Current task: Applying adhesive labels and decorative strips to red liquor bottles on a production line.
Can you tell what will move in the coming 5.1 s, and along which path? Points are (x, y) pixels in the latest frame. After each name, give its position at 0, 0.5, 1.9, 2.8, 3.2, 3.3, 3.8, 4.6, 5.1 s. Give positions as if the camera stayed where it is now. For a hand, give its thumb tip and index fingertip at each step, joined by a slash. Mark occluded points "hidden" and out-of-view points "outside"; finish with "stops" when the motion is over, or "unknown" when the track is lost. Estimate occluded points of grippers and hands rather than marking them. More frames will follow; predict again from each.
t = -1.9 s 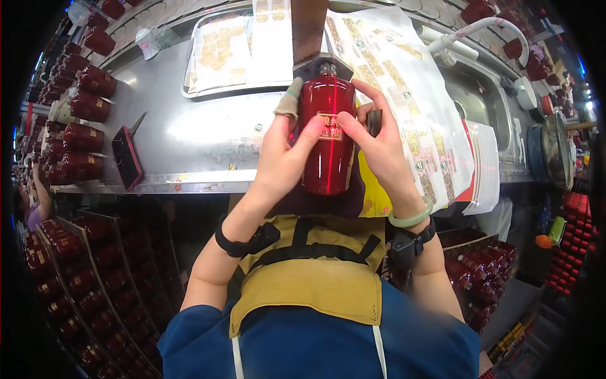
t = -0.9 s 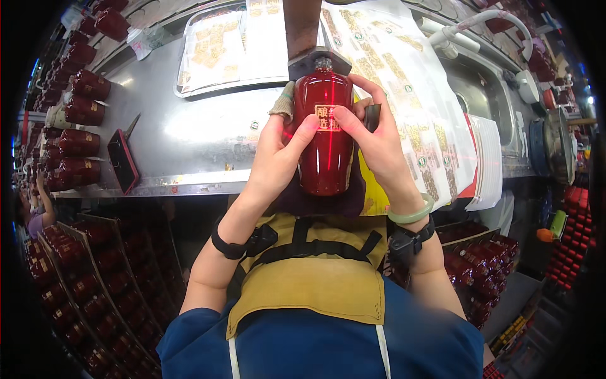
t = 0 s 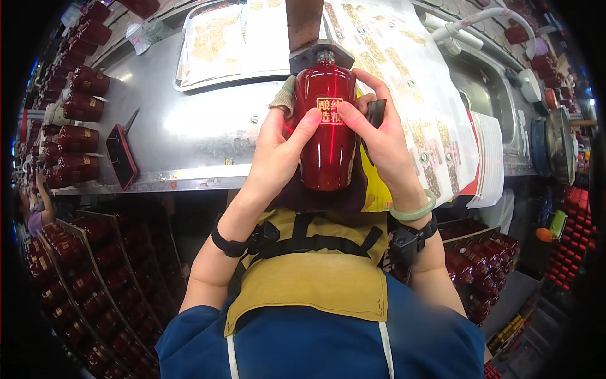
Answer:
dark rubber scraper: (376, 113) hidden (348, 163) (349, 161) (375, 132) (371, 125) (369, 119) (348, 161) (349, 159)
left hand: (317, 111)/(301, 80) (317, 112)/(301, 81) (325, 117)/(302, 79) (326, 116)/(301, 79) (318, 110)/(298, 75) (322, 112)/(299, 76) (322, 115)/(301, 83) (319, 121)/(301, 87) (319, 115)/(314, 110)

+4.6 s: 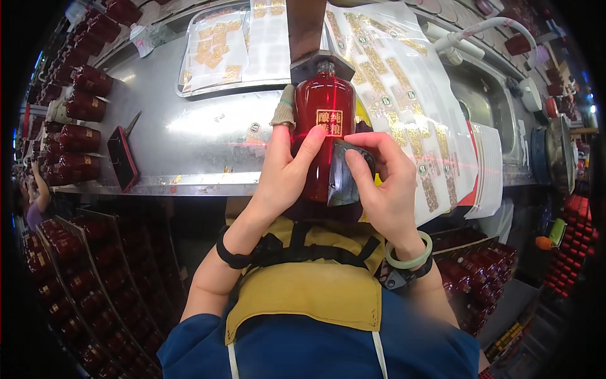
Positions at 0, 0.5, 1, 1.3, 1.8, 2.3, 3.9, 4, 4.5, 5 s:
red liquor bottle: (325, 133) (325, 132) (326, 135) (325, 134) (325, 134) (325, 134) (327, 134) (324, 135) (323, 115) (324, 133)
dark rubber scraper: (347, 171) (347, 170) (376, 156) (372, 136) (372, 137) (372, 134) (371, 123) (373, 106) hidden hidden
left hand: (318, 132)/(301, 96) (319, 126)/(314, 120) (297, 103)/(291, 77) (316, 103)/(300, 77) (315, 105)/(300, 82) (317, 117)/(295, 85) (331, 128)/(302, 87) (333, 133)/(302, 89) (334, 217)/(281, 127) (328, 193)/(276, 126)
right hand: (350, 155)/(351, 143) (348, 154)/(350, 142) (375, 125)/(368, 121) (338, 127)/(349, 133) (338, 130)/(351, 133) (339, 124)/(352, 131) (367, 107)/(368, 99) (375, 101)/(378, 82) (323, 158)/(311, 148) (364, 84)/(356, 75)

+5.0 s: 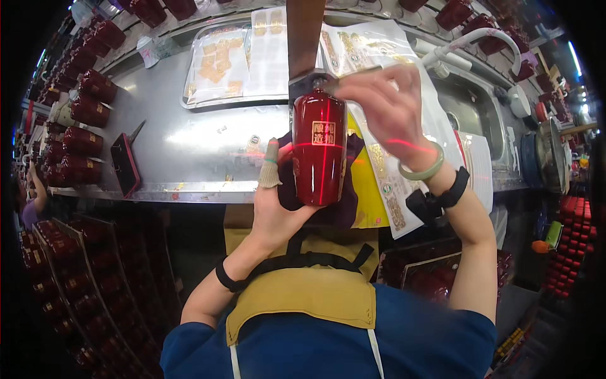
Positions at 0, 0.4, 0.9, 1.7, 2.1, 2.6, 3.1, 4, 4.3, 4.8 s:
dark rubber scraper: hidden hidden (399, 155) (479, 150) (502, 150) (378, 208) (360, 205) stops
thin gold decorative strip: hidden hidden hidden hidden hidden (346, 197) (323, 199) stops
left hand: (323, 201)/(276, 138) (326, 199)/(271, 137) (325, 195)/(283, 133) (312, 197)/(282, 140) (311, 194)/(287, 145) (312, 197)/(285, 144) (311, 197)/(287, 151) unknown
right hand: (355, 99)/(348, 91) (339, 79)/(323, 63) (389, 161)/(390, 138) (460, 134)/(460, 130) (488, 137)/(486, 134) (354, 204)/(358, 189) (336, 203)/(345, 190) (336, 198)/(344, 198) stops

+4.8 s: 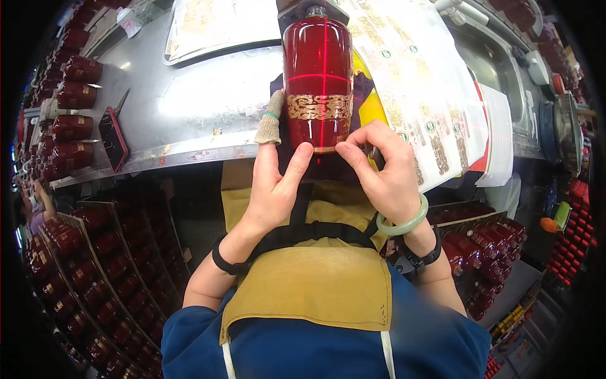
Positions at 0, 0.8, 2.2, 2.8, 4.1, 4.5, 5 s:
dark rubber scraper: (373, 155) (374, 158) (385, 153) (391, 151) (392, 148) (397, 161) (393, 153)
thin gold decorative strip: (324, 150) (323, 150) (338, 147) (333, 149) (341, 144) (330, 152) (334, 149)
right hand: (340, 147)/(351, 148) (339, 149)/(353, 152) (350, 151)/(358, 151) (355, 150)/(366, 150) (357, 144)/(367, 142) (357, 159)/(368, 153) (357, 151)/(369, 148)

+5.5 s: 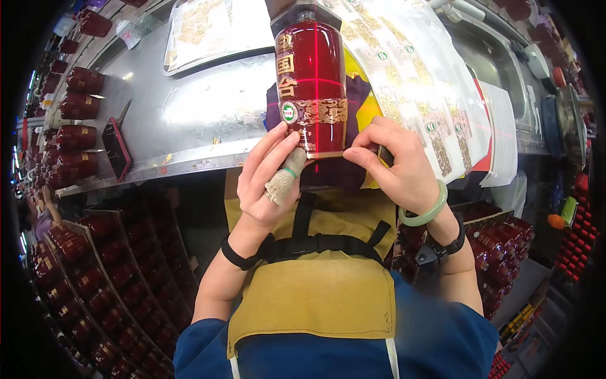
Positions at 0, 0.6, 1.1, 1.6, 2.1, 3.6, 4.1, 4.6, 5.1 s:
left hand: (305, 153)/(299, 140) (312, 154)/(313, 151) (301, 155)/(301, 145) (314, 154)/(316, 151) (302, 154)/(310, 146) (298, 153)/(297, 143) (298, 149)/(303, 144) (313, 157)/(318, 153) (299, 155)/(302, 140)

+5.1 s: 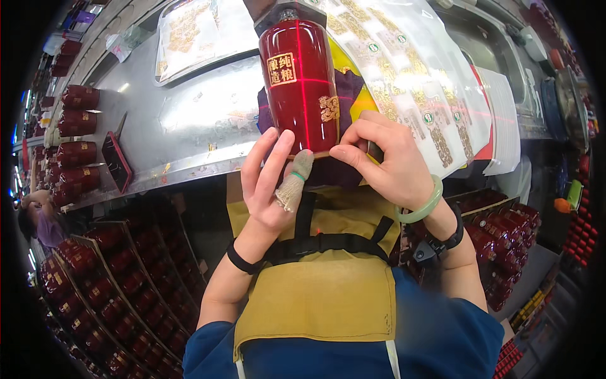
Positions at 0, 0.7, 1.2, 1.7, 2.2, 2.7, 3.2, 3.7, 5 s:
dark rubber scraper: (375, 152) (373, 154) (373, 154) (372, 153) (360, 146) (370, 148) (366, 147) (361, 150) (354, 148)
left hand: (295, 155)/(295, 141) (293, 160)/(294, 151) (298, 156)/(298, 144) (307, 153)/(312, 145) (298, 152)/(299, 147) (300, 154)/(298, 149) (301, 156)/(298, 147) (300, 155)/(299, 150) (293, 152)/(289, 143)
right hand: (338, 152)/(349, 149) (333, 152)/(346, 148) (336, 151)/(347, 147) (334, 151)/(349, 148) (317, 149)/(343, 140) (333, 141)/(346, 141) (322, 149)/(337, 148) (317, 151)/(338, 151) (320, 138)/(331, 145)

